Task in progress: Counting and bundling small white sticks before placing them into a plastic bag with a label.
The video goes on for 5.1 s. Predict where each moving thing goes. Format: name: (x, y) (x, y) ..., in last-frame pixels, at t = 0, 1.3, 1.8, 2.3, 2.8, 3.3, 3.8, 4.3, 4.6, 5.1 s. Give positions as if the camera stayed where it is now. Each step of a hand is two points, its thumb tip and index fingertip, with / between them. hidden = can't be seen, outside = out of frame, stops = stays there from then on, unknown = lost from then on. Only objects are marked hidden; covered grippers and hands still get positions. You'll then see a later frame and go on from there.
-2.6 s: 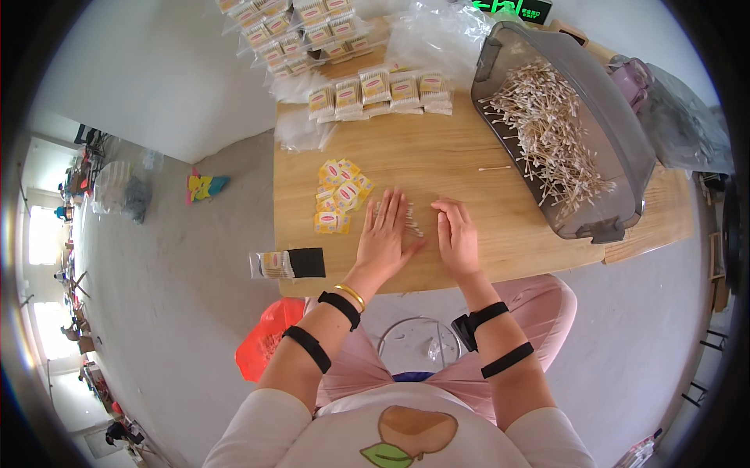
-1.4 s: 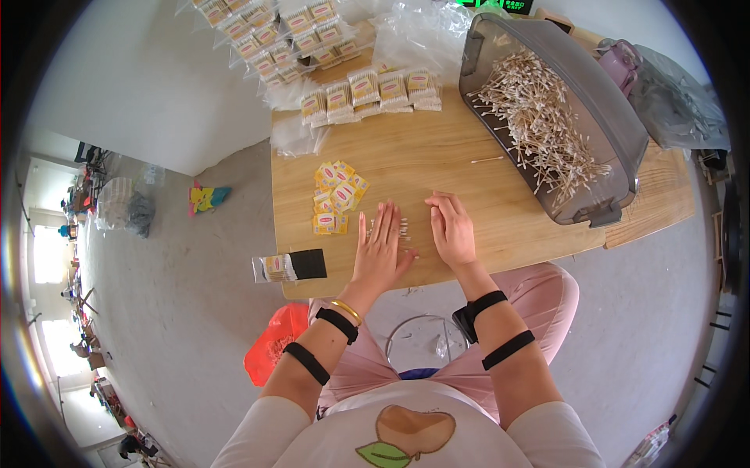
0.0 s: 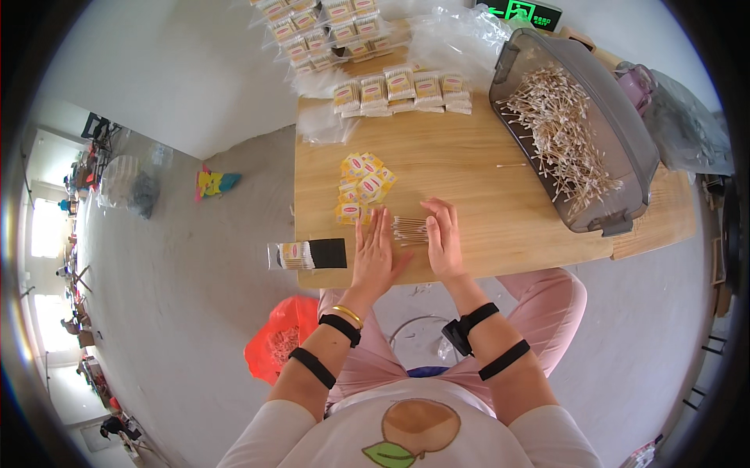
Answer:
left hand: (411, 253)/(384, 211) (422, 250)/(402, 212) (385, 253)/(386, 238) (391, 257)/(393, 248) (392, 258)/(390, 240) stops
right hand: (430, 217)/(425, 203) (464, 219)/(462, 207) (441, 249)/(441, 236) (426, 251)/(427, 246) (424, 249)/(424, 241) (424, 249)/(423, 240) (424, 249)/(423, 235) (422, 245)/(421, 231) (421, 243)/(419, 227) (421, 238)/(418, 223)

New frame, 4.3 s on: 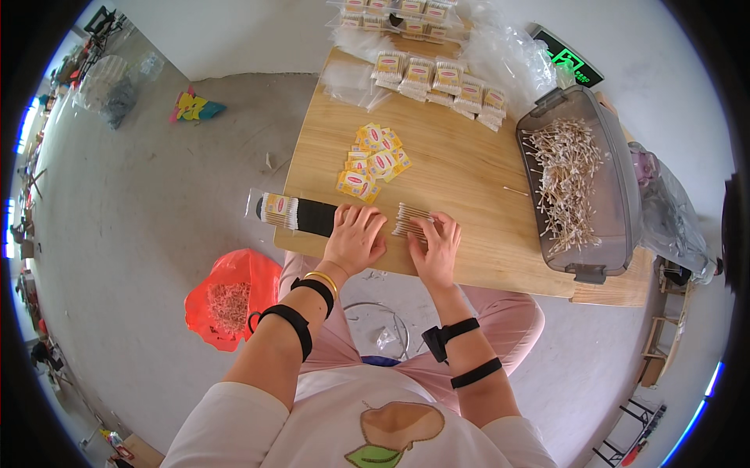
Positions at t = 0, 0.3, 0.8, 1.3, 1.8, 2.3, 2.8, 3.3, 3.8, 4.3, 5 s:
bunch of cotton swabs: (411, 220) (410, 220) (408, 221) (407, 223) (411, 226) (404, 223) (406, 220) (331, 226) (319, 220) (306, 214) (293, 211)
left hand: (379, 240)/(382, 221) (380, 240)/(382, 220) (379, 240)/(383, 220) (380, 240)/(382, 220) (403, 244)/(393, 197) (410, 246)/(393, 197) (391, 231)/(375, 189) (252, 188)/(245, 190) (272, 183)/(284, 202) (270, 181)/(279, 197) (270, 184)/(269, 199)
right hand: (412, 236)/(416, 222) (412, 234)/(416, 219) (414, 230)/(416, 214) (415, 226)/(419, 207) (416, 246)/(436, 211) (402, 243)/(421, 207) (398, 237)/(417, 204) (327, 243)/(339, 207) unknown

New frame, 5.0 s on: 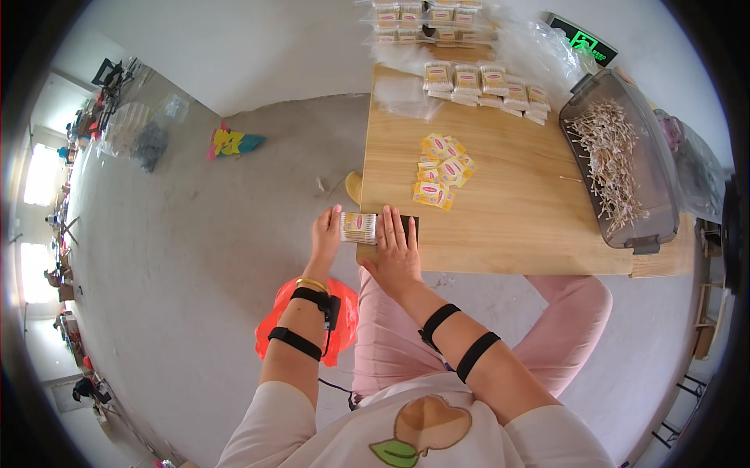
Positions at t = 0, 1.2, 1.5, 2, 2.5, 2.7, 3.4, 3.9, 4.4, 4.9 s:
clear labeled bag of cotton swabs: (357, 228) (339, 226) (333, 227) (334, 227) (331, 228) (323, 231) (482, 430) (644, 446) (670, 425) (676, 399)
left hand: (337, 205)/(337, 219) (355, 219)/(354, 218) (352, 220)/(350, 216) (352, 219)/(351, 216) (349, 219)/(348, 215) (342, 217)/(339, 213) (408, 300)/(391, 255) (523, 334)/(524, 308) (549, 316)/(549, 296) (550, 299)/(551, 281)
right hand: (362, 260)/(383, 216) (370, 234)/(371, 216) (375, 231)/(366, 216) (372, 237)/(361, 231) (368, 236)/(360, 228) (361, 235)/(353, 226) (435, 275)/(439, 261) (540, 331)/(540, 313) (569, 315)/(565, 305) (571, 298)/(567, 288)

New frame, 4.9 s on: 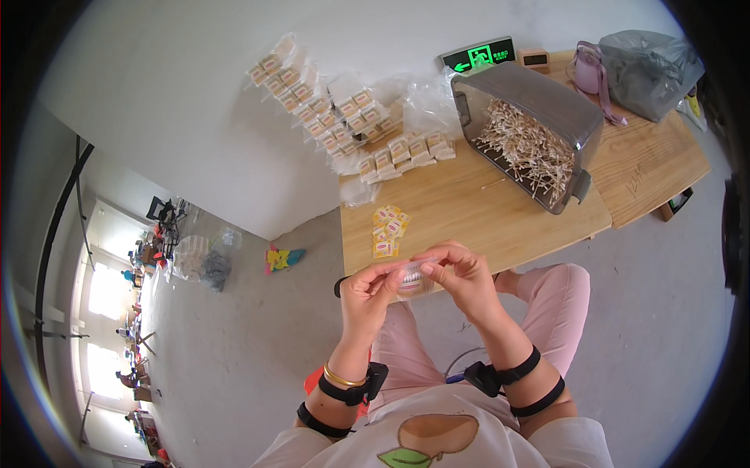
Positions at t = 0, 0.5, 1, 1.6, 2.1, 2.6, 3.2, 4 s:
clear labeled bag of cotton swabs: (412, 280) (418, 271) (424, 267) (424, 268) (442, 255) (437, 262) (440, 269) (441, 263)
left hand: (399, 272)/(403, 262) (409, 261)/(413, 254) (416, 260)/(419, 250) (413, 257)/(415, 250) (413, 253)/(407, 247) (428, 252)/(420, 257) (437, 260)/(426, 265) (437, 253)/(431, 259)
right hand: (422, 267)/(417, 262) (428, 258)/(424, 254) (430, 257)/(429, 252) (429, 255)/(430, 256) (453, 244)/(452, 246) (446, 250)/(450, 253) (444, 270)/(457, 267) (444, 261)/(454, 256)

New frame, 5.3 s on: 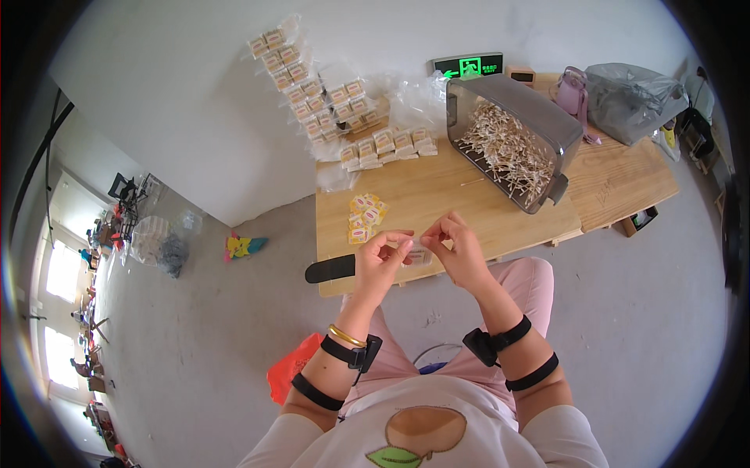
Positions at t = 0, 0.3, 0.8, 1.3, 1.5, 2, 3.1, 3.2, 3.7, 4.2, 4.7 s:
clear labeled bag of cotton swabs: (417, 252) (416, 253) (420, 250) (421, 257) (420, 256) (424, 268) (450, 298) (450, 299) (439, 289) (429, 289) (433, 242)
left hand: (411, 241)/(413, 239) (413, 243)/(412, 244) (418, 246)/(411, 252) (418, 250)/(413, 257) (417, 250)/(412, 256) (425, 261)/(416, 256) (436, 308)/(430, 297) (436, 309)/(429, 298) (427, 303)/(420, 286) (426, 300)/(422, 283) (406, 256)/(404, 256)
right hand: (424, 240)/(429, 238) (422, 243)/(426, 241) (424, 248)/(433, 249) (423, 257)/(438, 256) (422, 256)/(435, 252) (425, 252)/(428, 249) (434, 296)/(424, 281) (433, 297)/(423, 283) (431, 288)/(421, 278) (444, 261)/(442, 265) (442, 257)/(441, 263)

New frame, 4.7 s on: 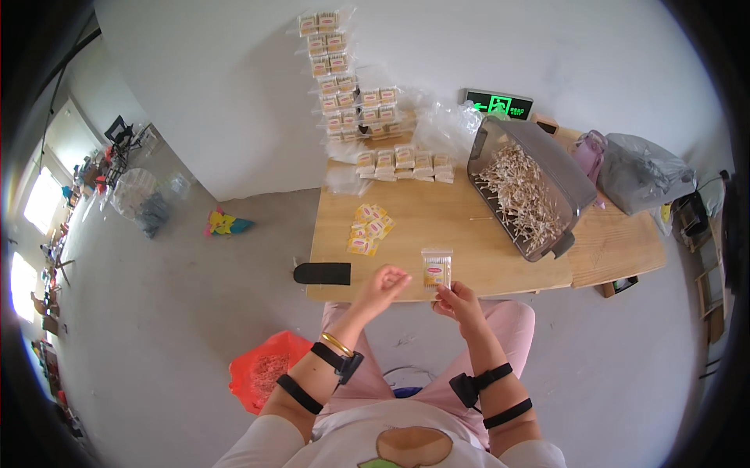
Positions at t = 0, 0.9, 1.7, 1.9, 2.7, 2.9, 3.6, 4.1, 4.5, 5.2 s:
clear labeled bag of cotton swabs: (436, 269) (444, 161) stops
left hand: (407, 277)/(403, 276) (344, 265)/(340, 265) stops
right hand: (441, 286)/(437, 291) (444, 167)/(445, 173) (435, 246)/(438, 250) stops

